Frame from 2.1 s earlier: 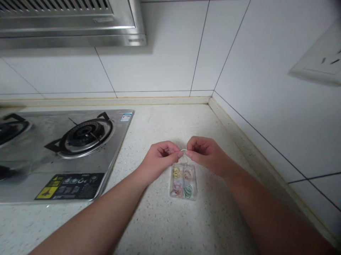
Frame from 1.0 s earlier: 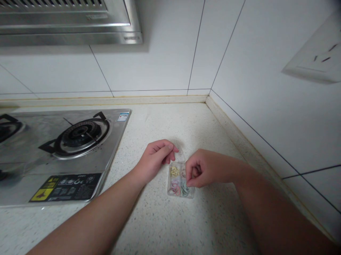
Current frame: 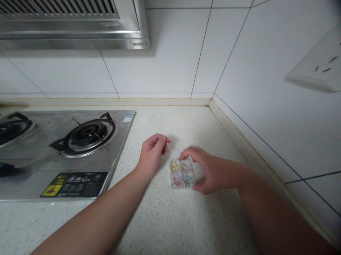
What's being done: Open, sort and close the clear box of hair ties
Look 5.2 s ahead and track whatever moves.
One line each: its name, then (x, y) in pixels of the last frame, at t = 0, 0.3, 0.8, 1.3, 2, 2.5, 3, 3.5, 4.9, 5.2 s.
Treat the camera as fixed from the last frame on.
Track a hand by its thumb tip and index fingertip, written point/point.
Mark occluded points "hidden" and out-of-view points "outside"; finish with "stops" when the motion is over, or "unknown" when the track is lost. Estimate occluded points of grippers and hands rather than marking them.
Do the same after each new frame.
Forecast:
clear compartment box of hair ties: (182, 174) (180, 166) stops
clear plastic lid with label: (178, 145) (178, 145) (178, 145) (180, 135) (182, 136) (183, 137) (185, 140) (182, 156) (181, 162) (181, 162)
left hand: (166, 137)/(169, 144) (162, 134)/(166, 140) (165, 142)/(163, 151) (171, 140)/(170, 135) (172, 140)/(172, 135) (174, 145)/(173, 129) (178, 150)/(173, 132) (164, 134)/(171, 133) (165, 134)/(170, 134) (169, 138)/(172, 137)
right hand: (197, 187)/(181, 162) (193, 180)/(182, 154) (190, 150)/(184, 145) (188, 140)/(190, 138) (190, 143)/(191, 137) (192, 142)/(193, 139) (193, 140)/(189, 137) (187, 170)/(183, 144) (186, 179)/(177, 157) (186, 181)/(177, 157)

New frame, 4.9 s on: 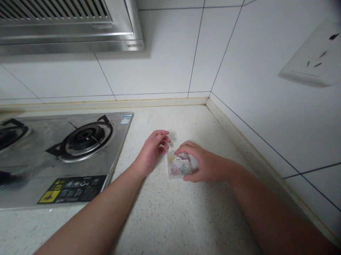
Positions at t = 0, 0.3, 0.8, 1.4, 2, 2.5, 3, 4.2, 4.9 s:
clear compartment box of hair ties: (180, 166) (180, 166) (180, 166) (180, 166) (180, 166) (182, 149) (181, 145) stops
clear plastic lid with label: (179, 161) (179, 162) (179, 162) (180, 162) (180, 162) (182, 147) (182, 142) stops
left hand: (163, 135)/(168, 134) (167, 139)/(170, 137) (169, 154)/(179, 149) (170, 151)/(180, 147) (172, 150)/(180, 146) (177, 144)/(178, 143) (179, 149)/(179, 138) (181, 153)/(179, 140) (179, 157)/(176, 135)
right hand: (185, 179)/(176, 157) (186, 181)/(176, 157) (186, 182)/(175, 157) (186, 179)/(175, 158) (187, 180)/(174, 157) (186, 159)/(182, 139) (184, 153)/(184, 135) (185, 150)/(180, 137) (185, 153)/(182, 135)

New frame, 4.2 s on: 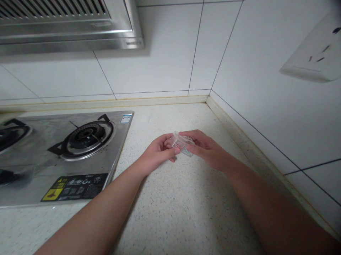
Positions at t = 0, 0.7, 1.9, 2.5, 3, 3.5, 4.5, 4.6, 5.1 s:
clear compartment box of hair ties: (182, 145) (183, 142) (182, 145) (182, 146) (182, 154) (181, 146) (184, 144) (183, 145) (177, 140)
clear plastic lid with label: (183, 142) (183, 140) (181, 142) (182, 144) (181, 151) (181, 144) (184, 140) (183, 141) (177, 138)
left hand: (181, 150)/(179, 138) (180, 154)/(176, 133) (180, 149)/(176, 133) (180, 150)/(176, 134) (170, 137)/(171, 131) (175, 139)/(176, 141) (169, 135)/(173, 138) (172, 136)/(175, 138) (168, 135)/(169, 131)
right hand: (186, 147)/(180, 135) (185, 151)/(183, 132) (187, 139)/(187, 136) (185, 140)/(186, 142) (183, 146)/(182, 151) (184, 142)/(185, 137) (190, 135)/(187, 135) (188, 136)/(185, 136) (182, 157)/(183, 129)

